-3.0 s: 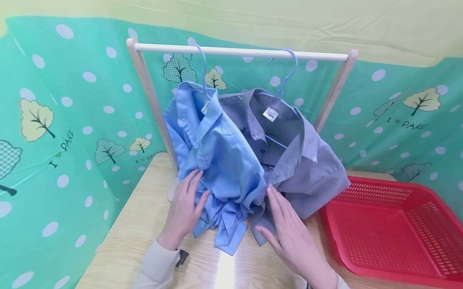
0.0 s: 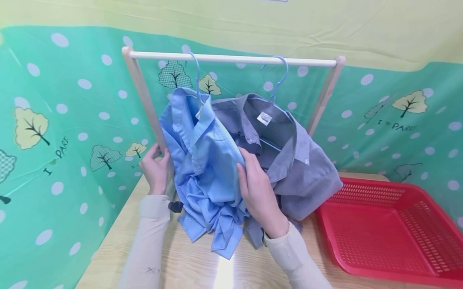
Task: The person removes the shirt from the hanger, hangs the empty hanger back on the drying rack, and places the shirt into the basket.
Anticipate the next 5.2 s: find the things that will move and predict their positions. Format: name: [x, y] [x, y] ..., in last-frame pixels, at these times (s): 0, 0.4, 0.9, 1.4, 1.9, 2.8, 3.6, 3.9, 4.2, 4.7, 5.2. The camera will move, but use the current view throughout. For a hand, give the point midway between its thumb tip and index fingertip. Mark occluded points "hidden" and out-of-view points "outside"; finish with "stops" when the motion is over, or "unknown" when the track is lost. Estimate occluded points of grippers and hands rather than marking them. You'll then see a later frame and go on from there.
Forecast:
light blue shirt: [208, 166] [209, 167] [208, 166] [209, 166] [211, 165] [215, 163] [219, 171] [221, 175] [224, 179] [228, 185] [229, 193]
light blue wire hanger: [200, 107] [200, 107] [200, 106] [200, 105] [203, 101] [209, 99] [216, 114] [223, 121] [229, 127] [234, 135] [235, 146]
right hand: [234, 157] [236, 155] [239, 154] [242, 154] [249, 151] [262, 159] [270, 171] [276, 176] [279, 181] [288, 188] [292, 197]

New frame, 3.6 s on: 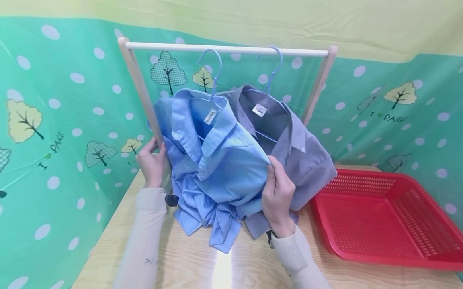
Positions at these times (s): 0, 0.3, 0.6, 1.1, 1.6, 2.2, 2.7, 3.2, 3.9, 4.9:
light blue shirt: [215, 163] [217, 167] [221, 171] [224, 177] [225, 184] [227, 188] [228, 190] [228, 192] [228, 195] [228, 197]
light blue wire hanger: [211, 108] [219, 114] [225, 120] [230, 128] [231, 139] [233, 148] [235, 154] [234, 158] [234, 163] [231, 165]
left hand: [156, 139] [156, 139] [157, 139] [156, 139] [156, 139] [156, 140] [153, 140] [177, 153] [194, 171] [193, 170]
right hand: [266, 162] [271, 167] [275, 172] [283, 179] [288, 187] [292, 194] [296, 197] [296, 197] [296, 194] [290, 193]

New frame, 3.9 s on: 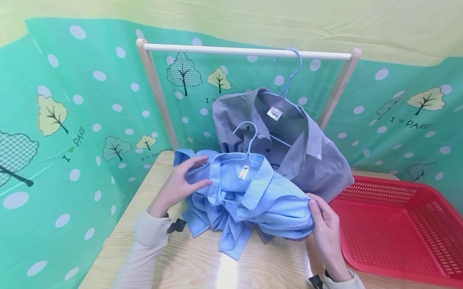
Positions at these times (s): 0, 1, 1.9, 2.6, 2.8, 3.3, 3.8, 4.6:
light blue shirt: [239, 196] [239, 198] [235, 202] [235, 202] [235, 203] [236, 204] stops
light blue wire hanger: [246, 165] [243, 166] [240, 173] [237, 175] [235, 176] [235, 177] [233, 178] [230, 179]
left hand: [206, 171] [205, 169] [202, 173] [217, 175] [223, 177] [222, 177] [221, 177] [217, 179]
right hand: [308, 199] [303, 197] [276, 190] [271, 192] [268, 193] [268, 182] [248, 184] [256, 187]

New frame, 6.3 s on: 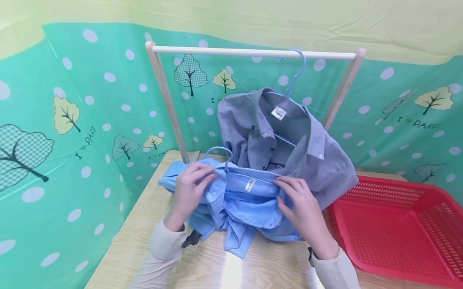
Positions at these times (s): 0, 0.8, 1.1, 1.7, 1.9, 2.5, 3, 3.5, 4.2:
light blue wire hanger: [226, 175] [225, 176] [222, 174] [227, 176] [229, 177] [220, 175] [216, 175] [214, 174] [212, 174]
left hand: [213, 173] [210, 175] [208, 174] [213, 175] [218, 175] [210, 174] [207, 173] [204, 170] [201, 170]
right hand: [275, 192] [280, 194] [280, 193] [284, 194] [285, 196] [287, 198] [287, 199] [283, 200] [282, 200]

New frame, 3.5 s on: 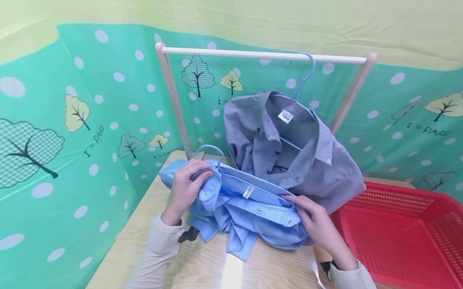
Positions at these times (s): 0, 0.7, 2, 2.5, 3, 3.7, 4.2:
right hand: [287, 204] [287, 204] [279, 211] [284, 204] [276, 204] [278, 205] [285, 204]

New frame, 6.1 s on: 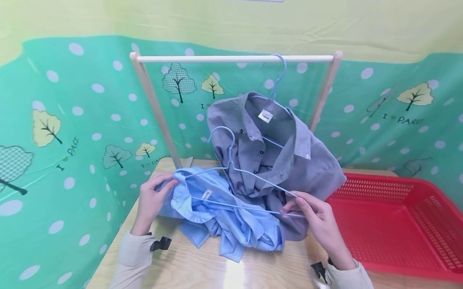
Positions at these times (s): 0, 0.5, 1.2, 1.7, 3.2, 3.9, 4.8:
light blue wire hanger: [230, 171] [236, 170] [239, 169] [242, 169] [243, 170] [244, 170] [254, 157]
left hand: [172, 181] [169, 182] [168, 184] [167, 182] [159, 124] [163, 129] [164, 129]
right hand: [291, 200] [297, 198] [300, 198] [302, 198] [305, 199] [305, 198] [320, 191]

